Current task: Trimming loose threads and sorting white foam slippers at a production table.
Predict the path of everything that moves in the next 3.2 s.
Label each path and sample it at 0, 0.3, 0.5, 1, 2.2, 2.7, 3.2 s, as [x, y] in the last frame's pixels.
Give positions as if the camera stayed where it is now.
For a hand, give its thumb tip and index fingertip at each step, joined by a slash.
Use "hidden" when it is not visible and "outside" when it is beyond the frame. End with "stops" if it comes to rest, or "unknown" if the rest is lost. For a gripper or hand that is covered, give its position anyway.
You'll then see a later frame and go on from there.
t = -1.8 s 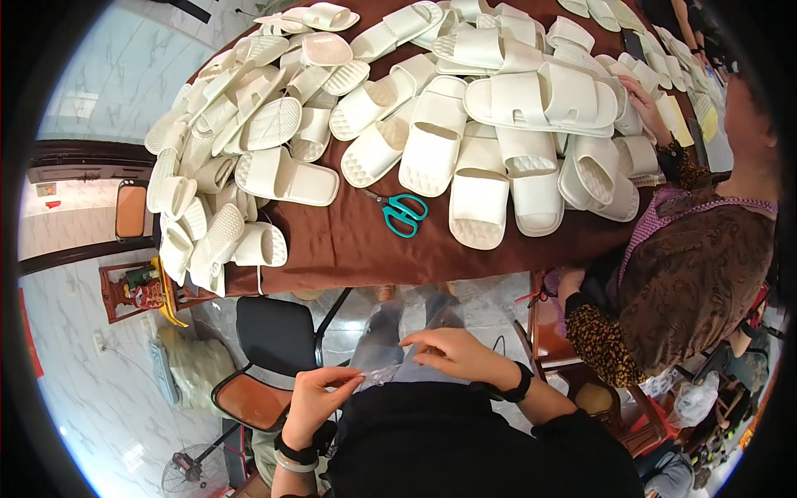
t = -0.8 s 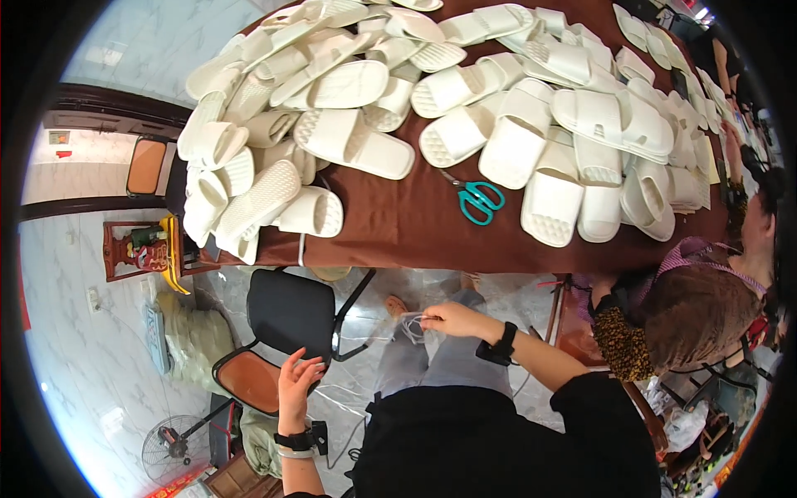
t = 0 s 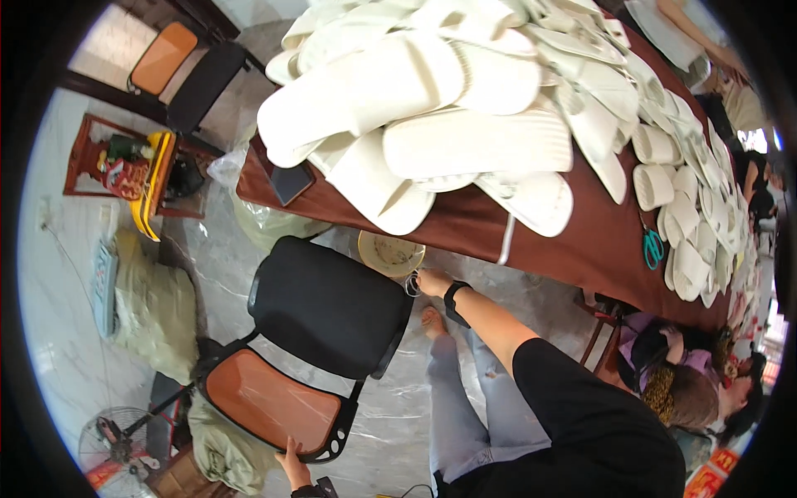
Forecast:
pale yellow bucket: [391, 251] [391, 251] [391, 251] [403, 244] [494, 295] stops
bundle of thin white strings: [412, 284] [411, 259] hidden hidden hidden hidden hidden
white foam slipper: hidden hidden hidden hidden [394, 217] [395, 206] [415, 230]
right hand: [413, 280]/[417, 280] [411, 259]/[417, 255] [411, 254]/[427, 238] [429, 261]/[428, 257] [408, 244]/[411, 233] [412, 227]/[410, 196] [438, 235]/[434, 227]

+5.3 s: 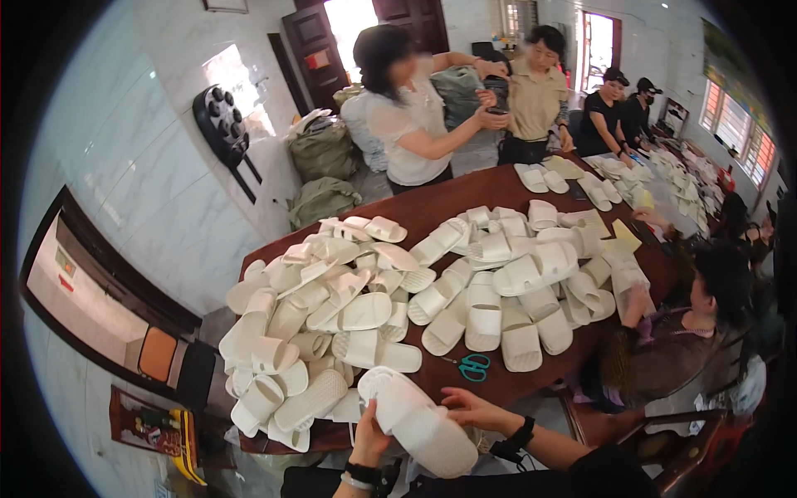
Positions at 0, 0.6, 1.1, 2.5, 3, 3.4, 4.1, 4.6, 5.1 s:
teal-handled scissors: [471, 366] [471, 366] [471, 366] [471, 366] [466, 364] [469, 378] [425, 402] [409, 406] [416, 409]
white foam slipper: [426, 430] [402, 381] [412, 369] [437, 341] [403, 376] stops
white foam slipper: [380, 388] [364, 346] [372, 318] [360, 334] [365, 340] stops
thin white string: hidden hidden [374, 384] [401, 398] hidden hidden hidden hidden hidden
left hand: [373, 401]/[387, 394] [364, 373]/[366, 374] [327, 337]/[331, 337] [337, 372]/[342, 375] [361, 385]/[366, 387] [362, 383]/[366, 385] [363, 368]/[366, 370] [356, 379]/[359, 380] [354, 379]/[358, 380]
right hand: [450, 417]/[440, 399] [408, 394]/[422, 365] [417, 389]/[433, 361] [441, 360]/[450, 352] [465, 370]/[465, 353] [476, 388]/[481, 373] [420, 394]/[416, 413] [402, 398]/[404, 418] [407, 402]/[407, 421]

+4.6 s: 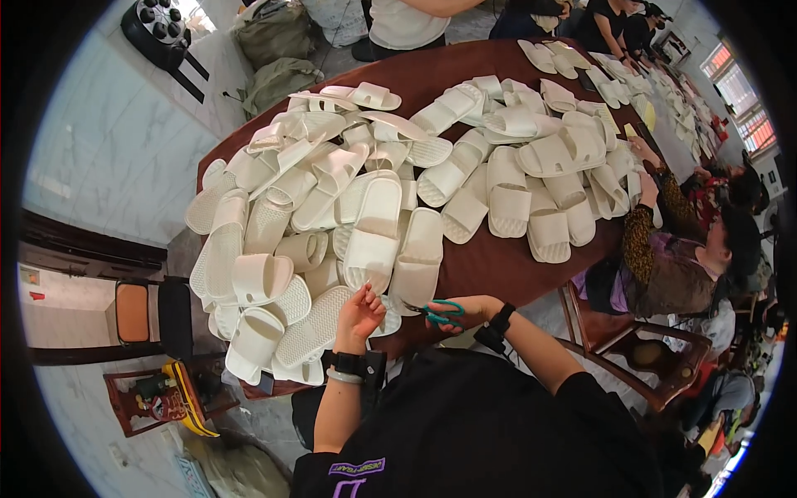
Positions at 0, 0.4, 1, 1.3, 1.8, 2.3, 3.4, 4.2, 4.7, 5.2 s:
teal-handled scissors: [440, 312] [447, 314] [442, 310] [487, 264] [495, 259] stops
white foam slipper: [417, 259] [417, 259] [417, 259] [417, 259] [417, 259] [417, 259] [417, 259] [417, 259] [417, 259] [463, 278]
white foam slipper: [374, 234] [374, 234] [374, 234] [374, 234] [374, 234] [392, 234] [415, 237] [415, 237] [417, 235] [382, 232]
thin white string: hidden hidden [390, 323] hidden hidden hidden [531, 333] [490, 331] hidden hidden
left hand: [363, 285]/[368, 285] [362, 285]/[367, 286] [359, 287]/[364, 288] [356, 281]/[361, 285] [351, 261]/[350, 262] [250, 269]/[256, 266] [451, 296]/[456, 265] [399, 266]/[399, 236] [389, 265]/[387, 209] [359, 270]/[350, 218]
right hand: [430, 303]/[433, 326] [436, 308]/[435, 330] [433, 308]/[432, 322] [483, 273]/[493, 255] [446, 274]/[444, 249] [420, 283]/[414, 261] [538, 352]/[535, 359] [486, 343]/[486, 340] [456, 292]/[452, 274] [436, 269]/[456, 265]

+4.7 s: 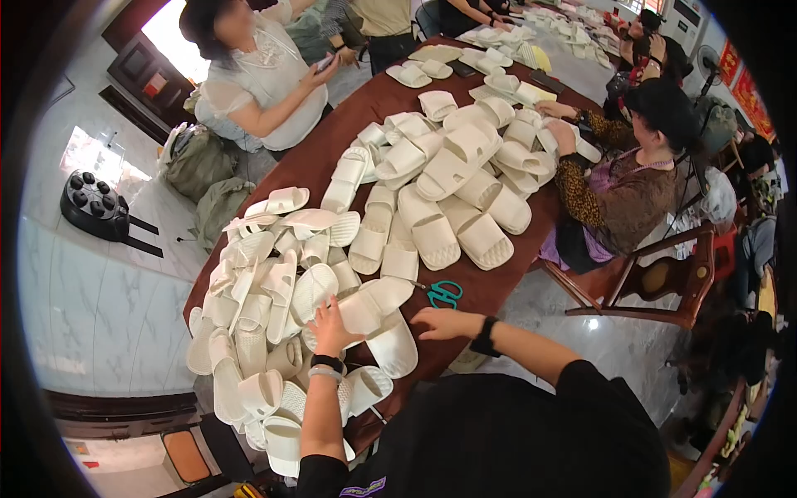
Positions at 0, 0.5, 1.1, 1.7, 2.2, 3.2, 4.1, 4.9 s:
white foam slipper: [392, 345] [410, 330] [461, 348] [471, 357] [421, 314] [465, 104] [398, 77] [398, 77]
white foam slipper: [364, 308] [327, 323] [385, 356] [405, 352] [374, 333] [456, 100] [432, 100] hidden
left hand: [358, 341]/[332, 297] [330, 358]/[301, 322] [377, 387]/[366, 328] [402, 383]/[406, 322] [385, 364]/[365, 300] [342, 388]/[299, 370] stops
right hand: [422, 338]/[412, 323] [389, 330]/[409, 316] [459, 374]/[463, 341] [442, 385]/[449, 354] [480, 299]/[468, 259] [474, 130]/[467, 130] [455, 174]/[454, 174] [437, 240]/[434, 226]

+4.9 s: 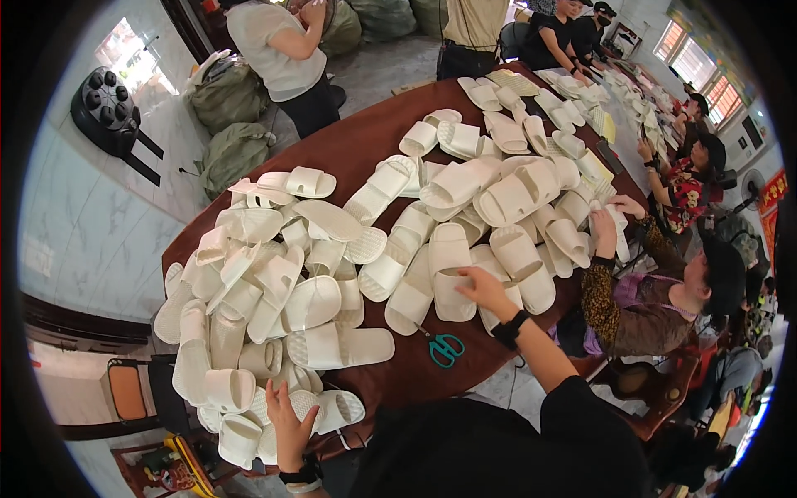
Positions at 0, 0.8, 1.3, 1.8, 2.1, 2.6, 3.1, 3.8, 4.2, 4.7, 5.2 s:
white foam slipper: [451, 270] [514, 167] hidden hidden hidden hidden hidden hidden hidden hidden hidden
white foam slipper: [411, 295] [411, 295] [417, 295] [470, 238] [455, 241] [434, 313] [420, 346] [417, 360] [430, 364] [541, 188] hidden
white foam slipper: hidden hidden hidden [358, 331] [333, 361] [358, 365] [369, 392] [373, 398] [374, 383] [528, 172] hidden
left hand: [315, 411]/[283, 382] [320, 420]/[286, 395] [342, 406]/[313, 378] [341, 374]/[327, 355] [320, 406]/[309, 391] [325, 404]/[318, 385] [339, 415]/[338, 400] [350, 405]/[350, 389] [338, 381]/[337, 372] [305, 396]/[291, 381] [298, 414]/[283, 405]
right hand: [459, 290]/[461, 273] [512, 178]/[523, 153] [416, 305]/[425, 288] [458, 253]/[460, 240] [473, 239]/[474, 235] [448, 319]/[456, 311] [441, 306]/[442, 298] [453, 332]/[450, 332] [464, 350]/[451, 344] [546, 206]/[544, 201] [479, 236]/[468, 230]

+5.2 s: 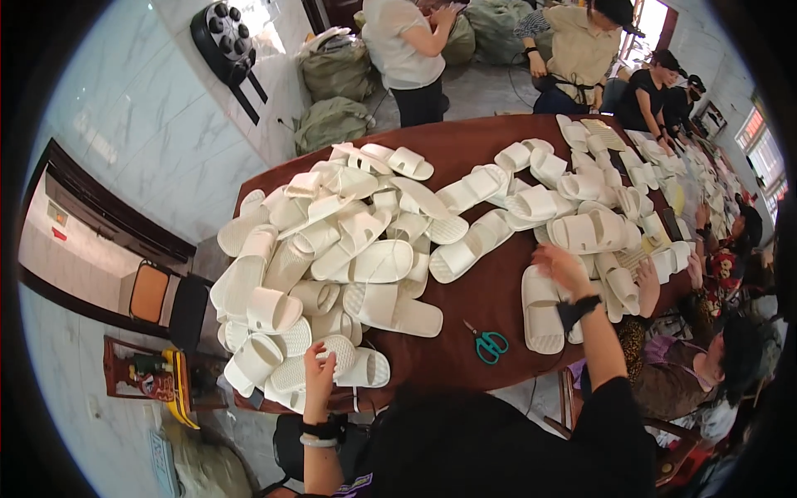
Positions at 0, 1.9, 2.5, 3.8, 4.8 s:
teal-handled scissors: [488, 345] [486, 380] [458, 372] [469, 340] [481, 346]
white foam slipper: [392, 311] [423, 363] [425, 359] [403, 340] [401, 330]
white foam slipper: hidden [433, 379] [443, 336] [442, 359] [442, 361]
left hand: [331, 355]/[320, 343] [413, 338]/[417, 338] [417, 349]/[418, 346] [395, 325]/[390, 307] [401, 327]/[395, 309]
right hand: [548, 252]/[539, 246] [488, 381]/[471, 375] [454, 367]/[439, 376] [468, 349]/[475, 334] [424, 352]/[427, 343]

